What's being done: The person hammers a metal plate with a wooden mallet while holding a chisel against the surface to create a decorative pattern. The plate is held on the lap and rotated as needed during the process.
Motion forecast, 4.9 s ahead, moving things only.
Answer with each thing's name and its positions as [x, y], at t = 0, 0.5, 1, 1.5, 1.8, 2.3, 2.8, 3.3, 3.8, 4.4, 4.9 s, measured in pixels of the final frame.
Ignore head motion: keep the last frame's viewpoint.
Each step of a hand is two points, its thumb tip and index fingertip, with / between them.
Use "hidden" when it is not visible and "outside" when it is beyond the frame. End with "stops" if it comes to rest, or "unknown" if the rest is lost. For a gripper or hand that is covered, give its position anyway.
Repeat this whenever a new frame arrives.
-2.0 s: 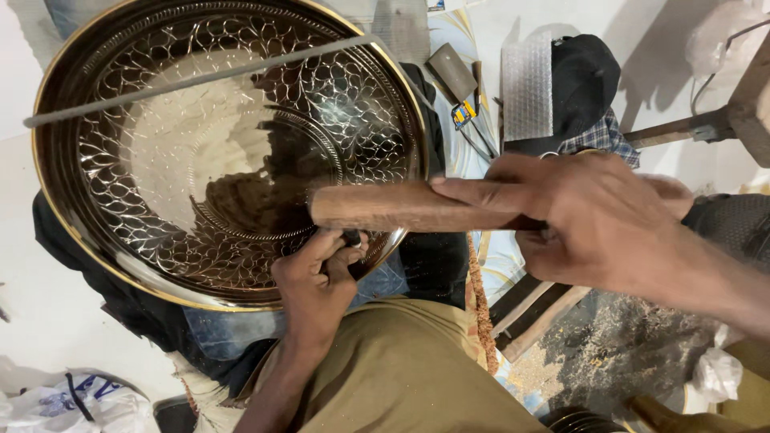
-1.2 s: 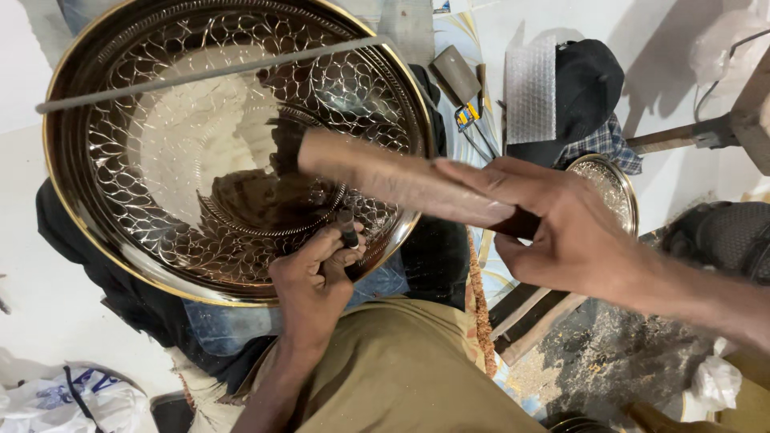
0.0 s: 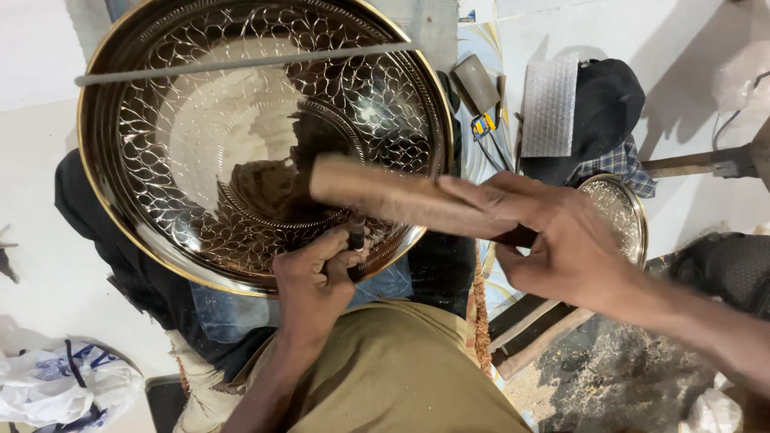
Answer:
wooden mallet stick: [419, 202] [415, 175] [385, 218] [384, 200] [383, 206] [388, 215] [406, 189] [392, 229] [402, 203] [406, 204] [386, 223]
small metal chisel: [356, 237] [355, 235] [352, 248] [351, 239] [349, 245] [347, 248] [345, 243] [342, 251] stops
left hand: [335, 256]/[351, 226] [336, 254]/[348, 228] [331, 258]/[349, 236] [328, 262]/[340, 233] [327, 262]/[341, 236] [324, 267]/[338, 237] [318, 265]/[334, 236] [319, 267]/[332, 242] [316, 268]/[331, 239] [311, 275]/[329, 239] [308, 276]/[333, 242]
right hand: [508, 248]/[455, 183] [485, 245]/[454, 162] [480, 256]/[418, 204] [467, 248]/[421, 181] [475, 257]/[428, 200] [474, 261]/[427, 201] [476, 268]/[426, 211] [472, 274]/[425, 211] [460, 269]/[441, 197] [451, 268]/[442, 194] [459, 275]/[430, 251]

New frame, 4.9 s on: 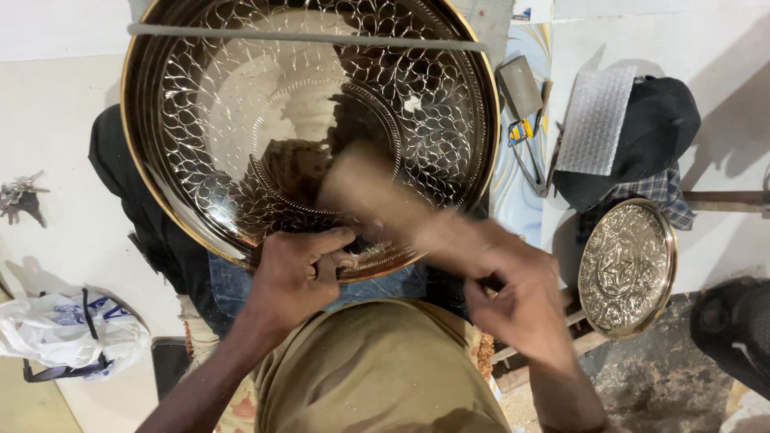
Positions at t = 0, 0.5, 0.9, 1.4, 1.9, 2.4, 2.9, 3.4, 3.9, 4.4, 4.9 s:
wooden mallet stick: [409, 220] [407, 231] [417, 237] [449, 219] [410, 239] [458, 221] [403, 243] [427, 243] [403, 249] [440, 242] [410, 257]
small metal chisel: [359, 242] [355, 246] [354, 244] [357, 240] [352, 247] [353, 242] [347, 247] [351, 242] [344, 248] [347, 244] [340, 247]
left hand: [323, 261]/[353, 231] [324, 274]/[347, 232] [321, 260]/[349, 228] [320, 268]/[345, 232] [314, 272]/[346, 233] [310, 264]/[344, 232] [311, 256]/[344, 227] [305, 266]/[342, 235] [304, 266]/[337, 240] [300, 261]/[335, 233] [302, 254]/[334, 234]
right hand: [476, 282]/[451, 255] [471, 286]/[445, 231] [474, 293]/[452, 234] [474, 285]/[486, 215] [463, 301]/[444, 232] [459, 286]/[471, 233] [460, 302]/[440, 236] [459, 307]/[459, 235] [457, 307]/[440, 244] [449, 298]/[464, 233] [458, 320]/[444, 255]

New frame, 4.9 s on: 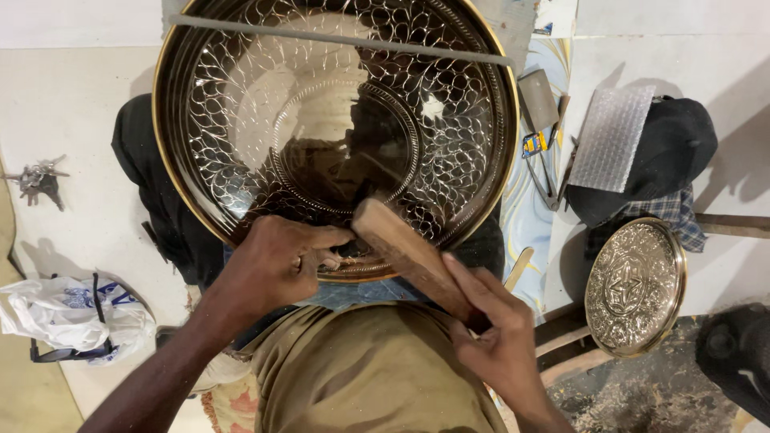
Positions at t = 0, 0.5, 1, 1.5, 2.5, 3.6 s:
wooden mallet stick: [419, 262] [442, 266] [426, 276] [472, 267] [447, 272] [426, 278]
left hand: [312, 252]/[345, 234] [307, 252]/[347, 234] [299, 257]/[342, 236] [299, 250]/[343, 234] [291, 242]/[308, 251] [292, 244]/[328, 237]
right hand: [463, 328]/[453, 262] [469, 329]/[474, 260] [458, 335]/[450, 273] [461, 314]/[474, 273] [464, 330]/[475, 268] [466, 336]/[462, 274]

